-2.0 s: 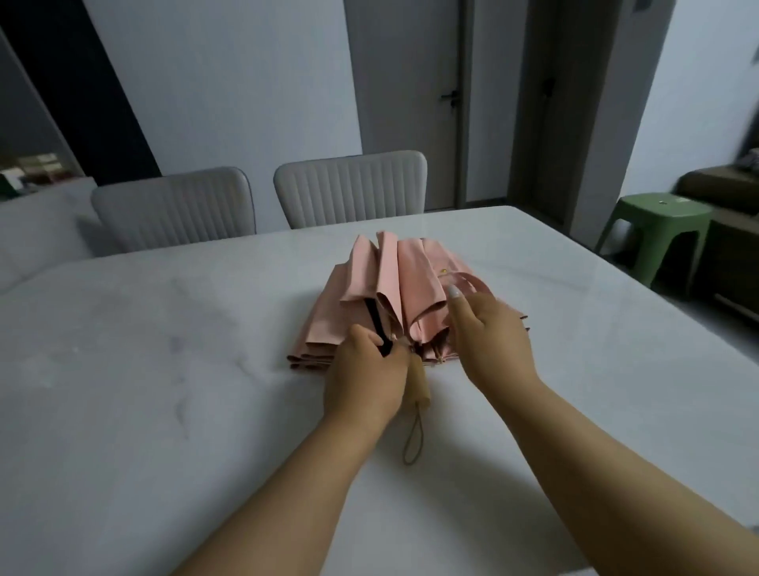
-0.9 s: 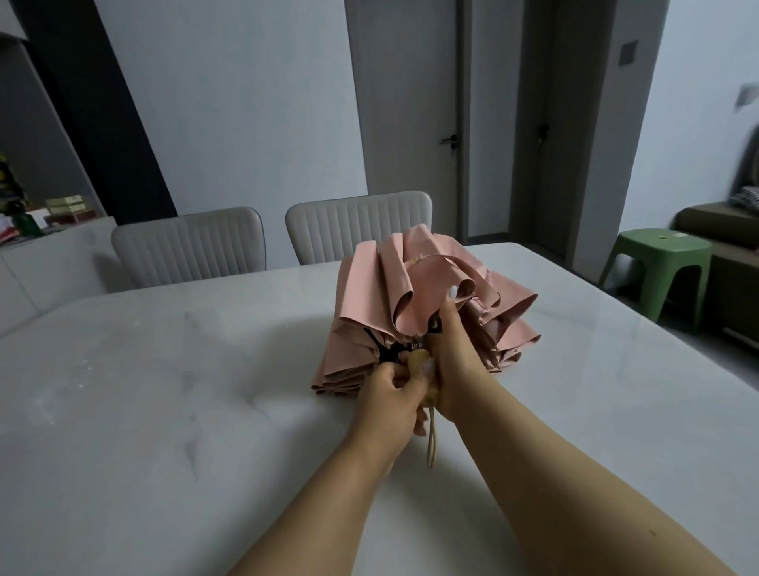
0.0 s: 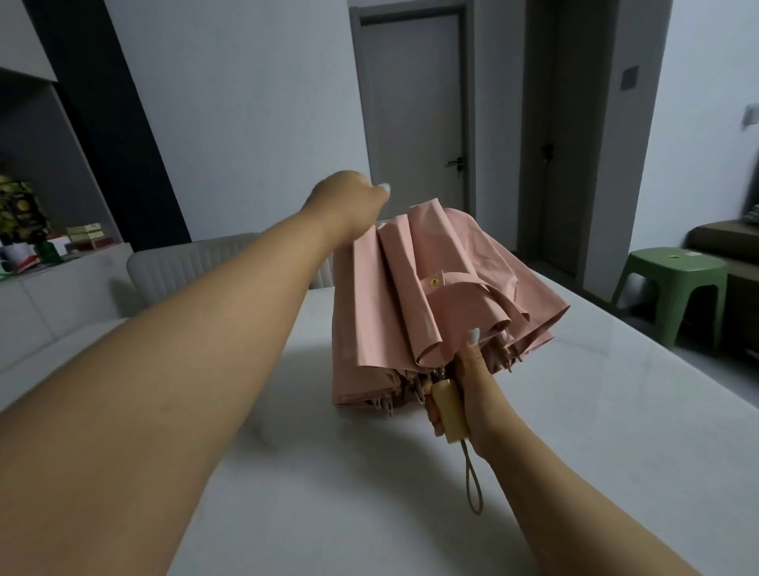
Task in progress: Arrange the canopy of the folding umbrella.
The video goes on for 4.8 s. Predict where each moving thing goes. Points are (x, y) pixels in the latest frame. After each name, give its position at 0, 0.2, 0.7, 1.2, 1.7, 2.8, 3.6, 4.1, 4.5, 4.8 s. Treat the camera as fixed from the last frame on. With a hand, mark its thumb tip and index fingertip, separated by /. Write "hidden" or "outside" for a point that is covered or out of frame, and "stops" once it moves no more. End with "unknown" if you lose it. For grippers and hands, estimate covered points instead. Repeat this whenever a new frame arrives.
left hand: (384, 183)/(374, 209) (404, 188)/(383, 210) (402, 177)/(383, 208) (398, 174)/(384, 212) (392, 189)/(379, 213) (392, 142)/(391, 159) (392, 187)/(379, 196) (382, 184)/(372, 195) (436, 205)/(429, 227) (466, 243)/(441, 310)
right hand: (464, 336)/(417, 368) (463, 338)/(418, 368) (458, 336)/(417, 386) (458, 341)/(414, 388) (456, 337)/(418, 389) (450, 337)/(419, 389) (448, 350)/(416, 399) (447, 349)/(417, 394) (447, 351)/(418, 397) (452, 344)/(418, 389)

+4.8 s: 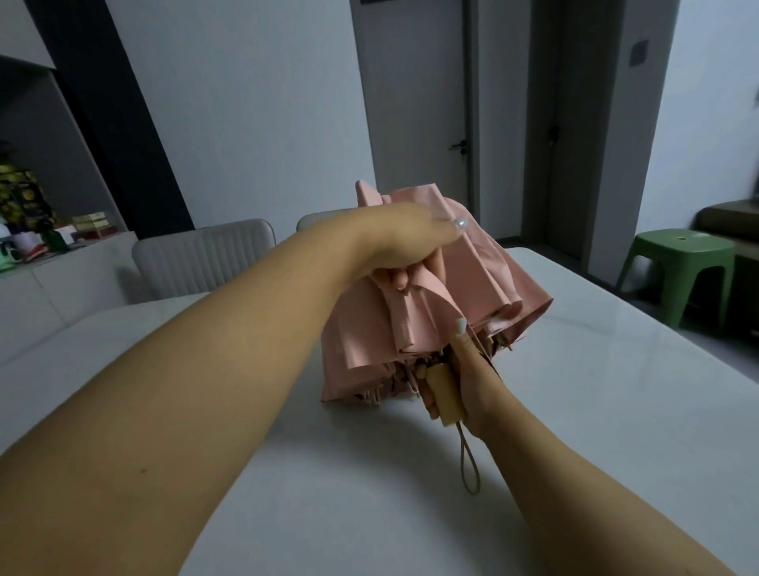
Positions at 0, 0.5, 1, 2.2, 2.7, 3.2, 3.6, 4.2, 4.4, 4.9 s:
pink folding umbrella: (427, 299) (433, 294) (438, 291) (437, 270) (448, 280) (425, 286) (417, 287) (410, 301) stops
left hand: (462, 219)/(437, 286) (391, 258)/(375, 281) (374, 287)/(344, 273) (445, 364)/(449, 335) (419, 305)/(405, 334) (391, 149)/(392, 157) (409, 142)/(396, 179) (389, 149)/(376, 183) (383, 179)/(375, 189) (374, 155)/(367, 169)
right hand: (447, 317)/(416, 364) (431, 334)/(433, 369) (421, 327)/(432, 361) (424, 311)/(420, 310) (427, 316)/(435, 342) (413, 326)/(412, 353) (403, 351)/(410, 362) (409, 359)/(411, 371) (398, 366)/(413, 373) (401, 368)/(410, 375)

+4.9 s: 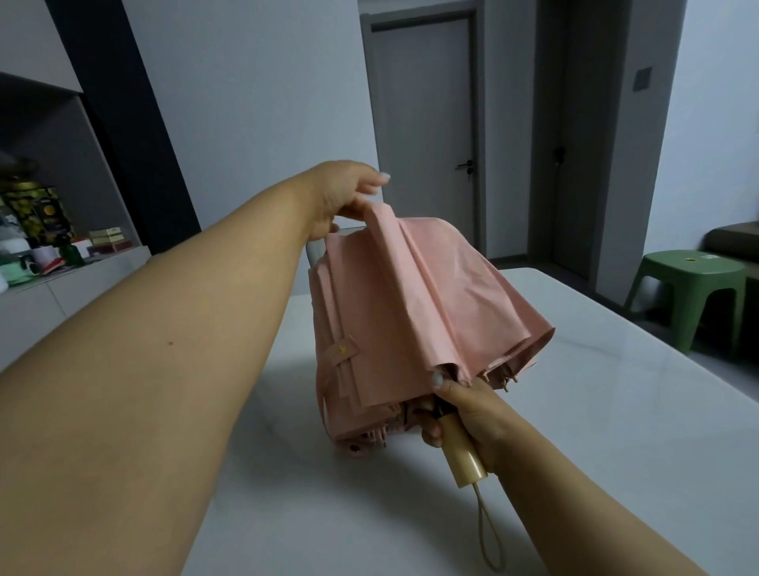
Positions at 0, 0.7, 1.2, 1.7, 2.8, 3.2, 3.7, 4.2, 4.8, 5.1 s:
pink folding umbrella: (420, 325) (418, 328) (419, 328) (420, 321) (439, 318) (428, 322) (413, 314) (436, 311) (430, 313) (421, 319)
left hand: (388, 182)/(382, 194) (391, 219)/(391, 214) (377, 206)/(383, 199) (360, 215)/(374, 203) (431, 268)/(351, 267) (411, 255)/(351, 271) (376, 255)/(327, 254) (382, 228)/(341, 258) (429, 169)/(398, 195) (433, 202)/(416, 212)
right hand: (414, 392)/(422, 399) (415, 382)/(423, 398) (416, 378)/(423, 399) (453, 376)/(421, 392) (424, 366)/(434, 390) (416, 371)/(427, 401) (411, 372)/(415, 376) (411, 366)/(411, 392) (407, 377)/(417, 404) (399, 387)/(413, 415)

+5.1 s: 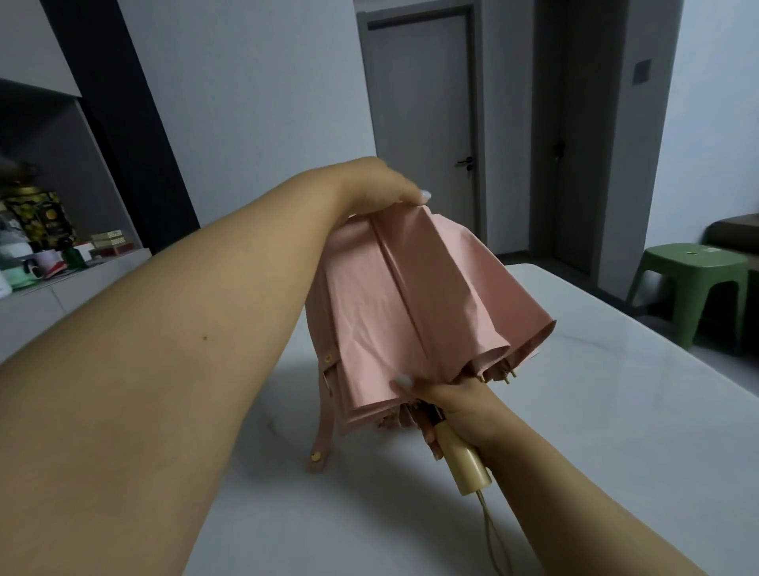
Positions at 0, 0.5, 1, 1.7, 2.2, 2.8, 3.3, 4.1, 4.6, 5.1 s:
pink folding umbrella: (415, 316) (412, 319) (411, 321) (417, 317) (419, 321) (430, 320) (430, 316) (400, 302) (431, 310) (437, 312)
left hand: (425, 200)/(409, 211) (409, 206)/(406, 210) (423, 210)/(397, 209) (366, 196)/(375, 184) (375, 231)/(383, 219) (381, 277)/(377, 258) (386, 256)/(358, 246) (390, 261)/(343, 260) (423, 270)/(385, 268) (429, 271)/(404, 276)
right hand: (393, 383)/(408, 410) (397, 387)/(409, 408) (397, 386)/(405, 404) (401, 389)/(408, 402) (401, 391)/(417, 413) (484, 337)/(405, 373) (418, 358)/(411, 391) (396, 354)/(428, 349) (409, 388)/(405, 380) (402, 396)/(406, 398)

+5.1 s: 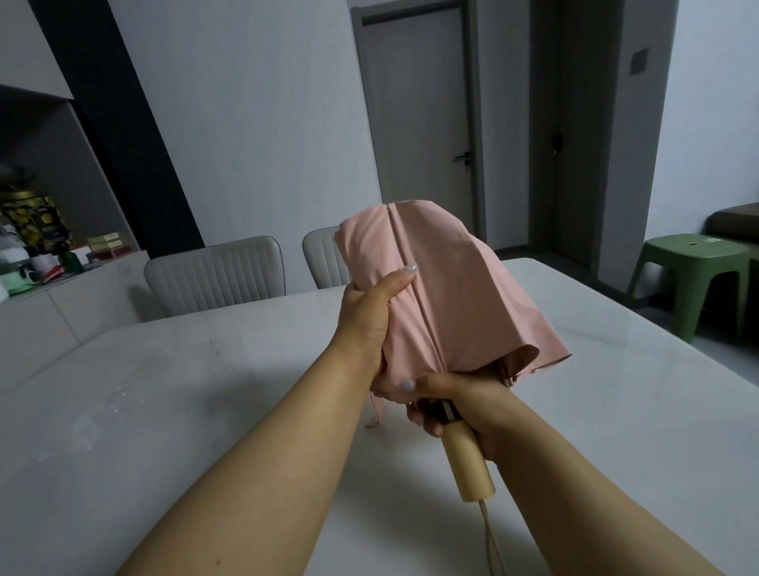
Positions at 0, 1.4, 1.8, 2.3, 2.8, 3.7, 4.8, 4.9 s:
pink folding umbrella: (432, 309) (417, 317) (414, 322) (413, 318) (405, 325) (399, 329) (406, 320) (406, 317)
left hand: (423, 268)/(399, 273) (411, 209)/(413, 218) (414, 199)/(396, 217) (408, 166)/(396, 206) (402, 203)/(386, 206) (397, 215)/(373, 232) (406, 190)/(392, 208) (399, 188)/(389, 207)
right hand: (397, 395)/(401, 397) (396, 407)/(405, 416) (396, 410)/(406, 419) (398, 405)/(404, 416) (398, 411)/(405, 418) (391, 416)/(403, 427) (401, 406)/(411, 417) (402, 405)/(411, 417)

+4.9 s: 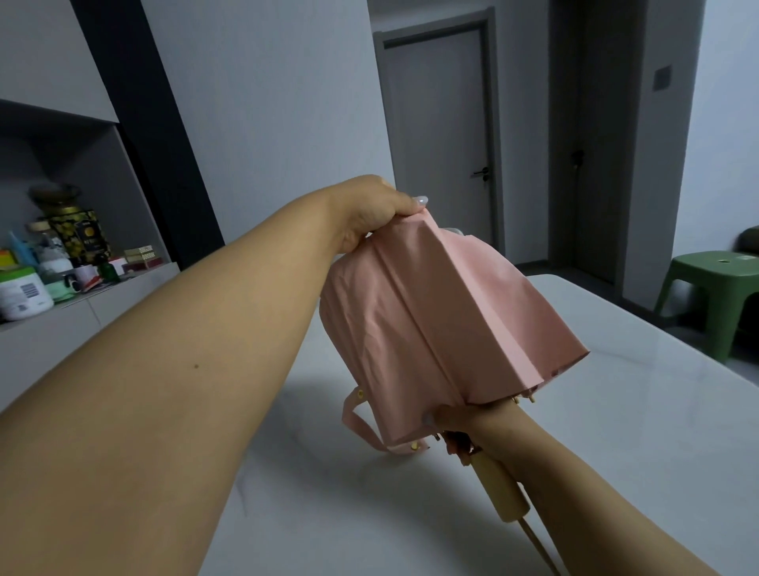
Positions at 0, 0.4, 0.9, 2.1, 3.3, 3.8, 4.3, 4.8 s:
pink folding umbrella: (435, 333) (438, 333) (444, 339) (449, 336) (458, 323) (425, 309) (437, 317) (464, 314)
left hand: (429, 207)/(419, 225) (421, 195)/(418, 219) (446, 213)/(418, 231) (398, 250)/(402, 239) (447, 255)/(395, 276) (415, 252)/(381, 262) (424, 253)/(390, 264) (446, 248)/(431, 276)
right hand: (430, 420)/(439, 431) (430, 417)/(437, 428) (431, 416)/(437, 425) (430, 413)/(440, 424) (441, 392)/(434, 408) (419, 375)/(435, 385) (461, 370)/(417, 392) (442, 400)/(428, 403)

